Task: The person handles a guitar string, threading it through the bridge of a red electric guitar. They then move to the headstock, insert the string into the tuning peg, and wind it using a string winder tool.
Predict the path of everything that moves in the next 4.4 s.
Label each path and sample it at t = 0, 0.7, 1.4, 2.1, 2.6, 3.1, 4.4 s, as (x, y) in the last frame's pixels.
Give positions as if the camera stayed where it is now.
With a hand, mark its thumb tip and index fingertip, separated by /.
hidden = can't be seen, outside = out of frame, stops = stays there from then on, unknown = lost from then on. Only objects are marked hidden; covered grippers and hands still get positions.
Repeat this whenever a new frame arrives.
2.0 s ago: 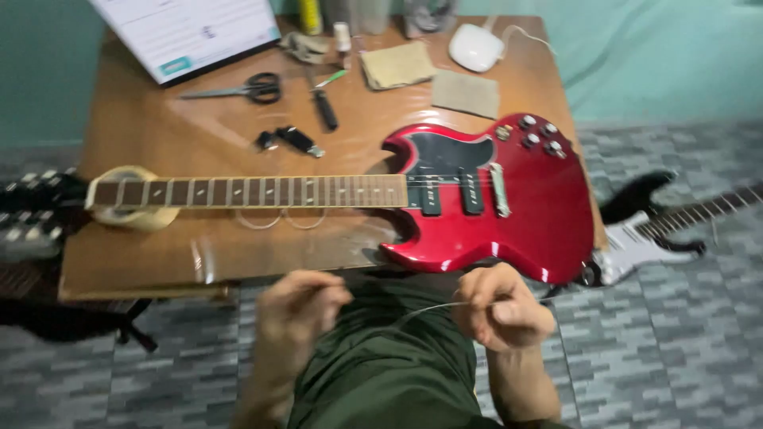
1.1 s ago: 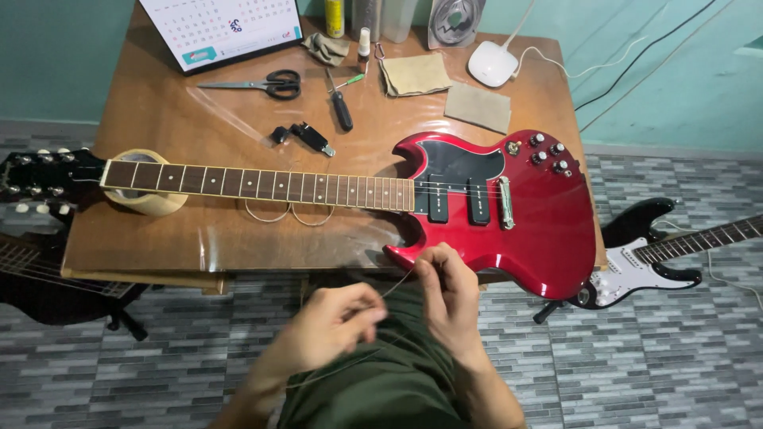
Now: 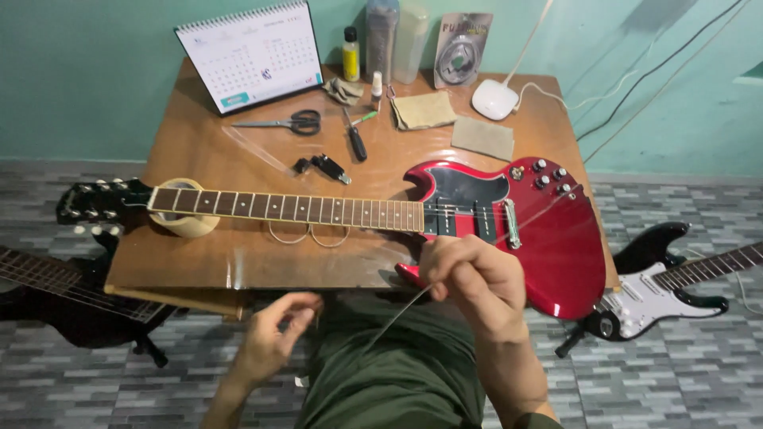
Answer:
thin metal guitar string: (411, 303) (404, 278) (406, 240) (391, 258) (395, 259) (393, 248) (386, 254)
left hand: (310, 312)/(318, 302) (398, 228)/(415, 251) (390, 240)/(392, 262) (393, 233)/(398, 262) (385, 230)/(394, 256) (360, 222)/(372, 246) (379, 233)/(394, 259)
right hand: (457, 268)/(436, 281) (377, 279)/(370, 276) (423, 234)/(418, 238) (404, 236)/(396, 228) (430, 233)/(417, 230) (495, 219)/(477, 219) (404, 254)/(388, 246)

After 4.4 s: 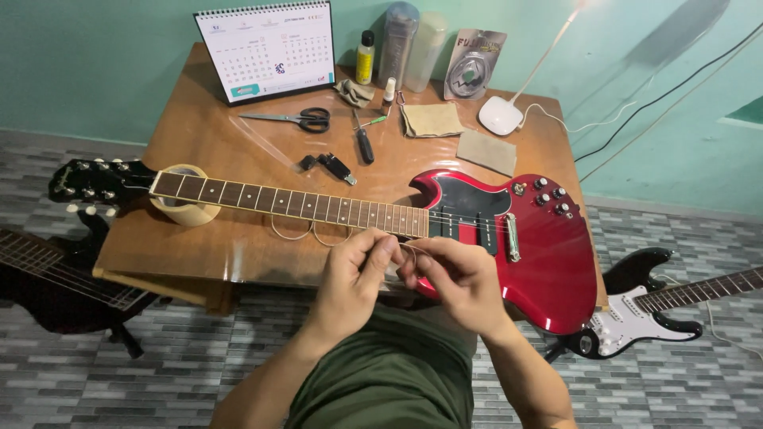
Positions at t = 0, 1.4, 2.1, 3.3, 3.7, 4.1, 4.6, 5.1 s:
thin metal guitar string: (403, 257) (401, 262) (411, 276) (410, 274) (403, 259) (399, 264) (399, 270) (400, 259)
left hand: (399, 237)/(410, 263) (377, 233)/(391, 245) (404, 248)/(419, 234) (400, 245)/(409, 266) (380, 240)/(391, 259) (386, 256)/(402, 267) (381, 249)/(394, 266) (380, 255)/(396, 263)
right hand: (419, 259)/(404, 250) (408, 272)/(411, 257) (423, 275)/(419, 228) (423, 286)/(424, 269) (437, 289)/(477, 285) (418, 261)/(406, 240) (450, 247)/(401, 263) (417, 248)/(415, 234)

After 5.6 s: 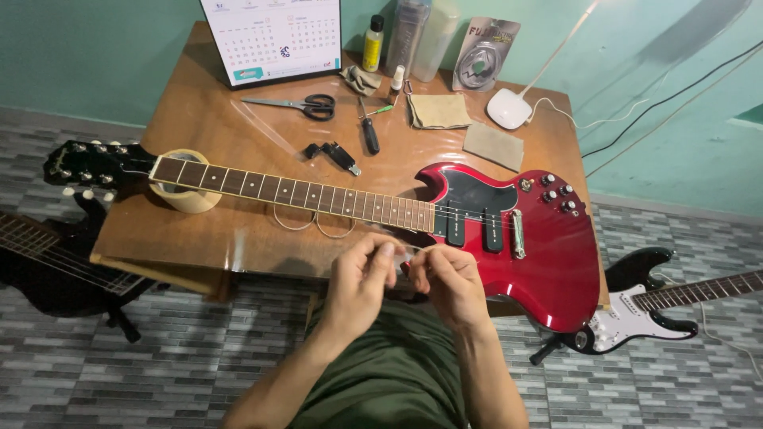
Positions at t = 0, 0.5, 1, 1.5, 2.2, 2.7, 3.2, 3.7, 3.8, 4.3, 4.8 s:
thin metal guitar string: (407, 260) (404, 252) (384, 263) (367, 251) (401, 249) (397, 266) (342, 247) (371, 238) (376, 231) (374, 219) (362, 207)
left hand: (389, 243)/(404, 250) (390, 230)/(392, 242) (375, 240)/(383, 255) (351, 227)/(355, 246) (384, 244)/(403, 258) (381, 239)/(381, 266) (311, 182)/(318, 201) (361, 225)/(374, 245) (365, 224)/(381, 243) (352, 209)/(360, 230) (333, 215)/(348, 233)
right hand: (437, 247)/(419, 271) (417, 250)/(463, 238) (409, 278)/(396, 267) (416, 285)/(421, 289) (382, 287)/(394, 266) (413, 246)/(404, 240) (375, 304)/(361, 313) (435, 215)/(435, 212) (414, 220)/(413, 219) (372, 275)/(383, 258) (354, 292)/(362, 278)

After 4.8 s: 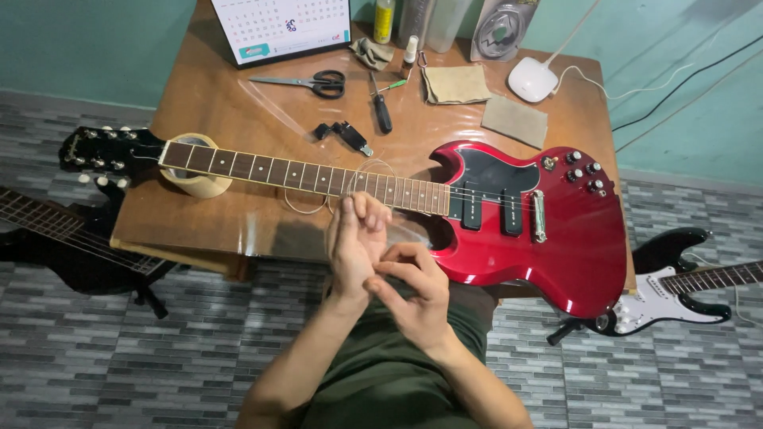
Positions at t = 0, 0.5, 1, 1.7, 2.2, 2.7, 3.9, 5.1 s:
thin metal guitar string: (373, 191) (392, 204) (394, 214) (390, 205) (382, 205) (398, 235) (399, 237) (404, 244)
left hand: (343, 200)/(359, 218) (359, 209)/(370, 241) (365, 203)/(370, 237) (355, 194)/(363, 212) (348, 211)/(358, 239) (357, 220)/(369, 237) (405, 232)/(395, 242) (401, 232)/(403, 210)
right hand: (366, 280)/(374, 265) (416, 233)/(411, 228) (416, 227)/(409, 225) (412, 231)/(415, 222) (394, 239)/(396, 226) (414, 227)/(415, 218) (423, 229)/(409, 215) (413, 235)/(414, 231)

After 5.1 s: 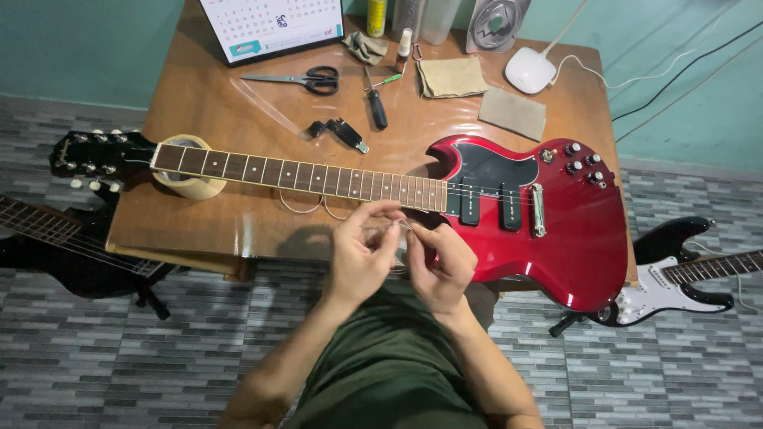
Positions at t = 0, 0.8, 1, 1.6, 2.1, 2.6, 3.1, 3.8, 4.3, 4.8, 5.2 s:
thin metal guitar string: (401, 241) (389, 251) (391, 249) (396, 254) (399, 256) (397, 249) (398, 258) (395, 254) (398, 249) (405, 256) (402, 250)
left hand: (397, 228)/(399, 206) (391, 232)/(404, 227) (386, 228)/(399, 210) (390, 240)/(395, 250) (400, 249)/(402, 233) (378, 224)/(391, 226) (371, 227)/(402, 237) (382, 231)/(380, 217) (381, 235)/(391, 220) (388, 244)/(390, 236) (384, 248)/(383, 243)
right hand: (410, 231)/(410, 227) (400, 249)/(397, 246) (399, 244)/(397, 242) (407, 239)/(404, 234) (407, 246)/(404, 244) (409, 252)/(407, 233) (423, 242)/(414, 241) (413, 251)/(403, 248) (426, 242)/(414, 236) (424, 239)/(418, 232) (421, 237)/(415, 231)

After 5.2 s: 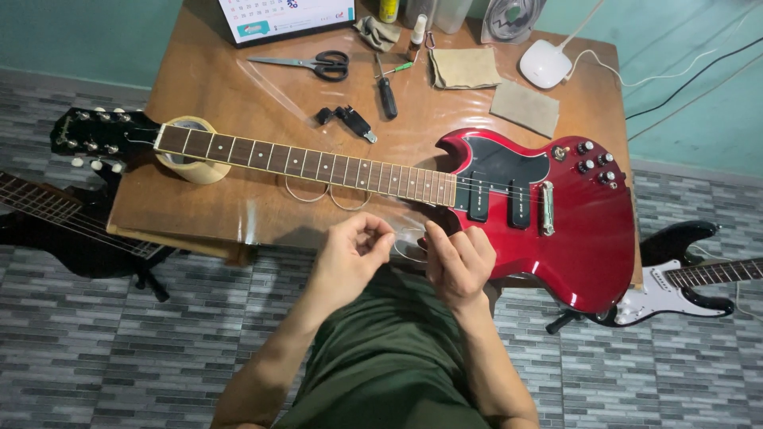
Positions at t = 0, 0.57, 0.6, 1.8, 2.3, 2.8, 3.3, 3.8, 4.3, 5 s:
thin metal guitar string: (411, 242) (411, 246) (410, 247) (277, 218) (261, 178) hidden hidden hidden hidden hidden
black string winder tool: (355, 123) (355, 123) (355, 123) (355, 123) (355, 123) (355, 123) (355, 123) (355, 123) (355, 123) (118, 53)
left hand: (392, 239)/(392, 234) (387, 232)/(397, 242) (392, 237)/(397, 245) (291, 217)/(285, 210) (265, 191)/(248, 187) (262, 200)/(259, 196) (163, 163)/(167, 156) (74, 86)/(64, 81) (106, 95)/(95, 104) (51, 115)/(50, 118)
right hand: (432, 229)/(427, 223) (439, 230)/(429, 222) (440, 229)/(430, 222) (344, 223)/(341, 216) (358, 243)/(354, 236) (458, 231)/(450, 222) (488, 211)/(507, 190) (489, 208)/(512, 191) (354, 111)/(359, 91) (130, 67)/(121, 42)

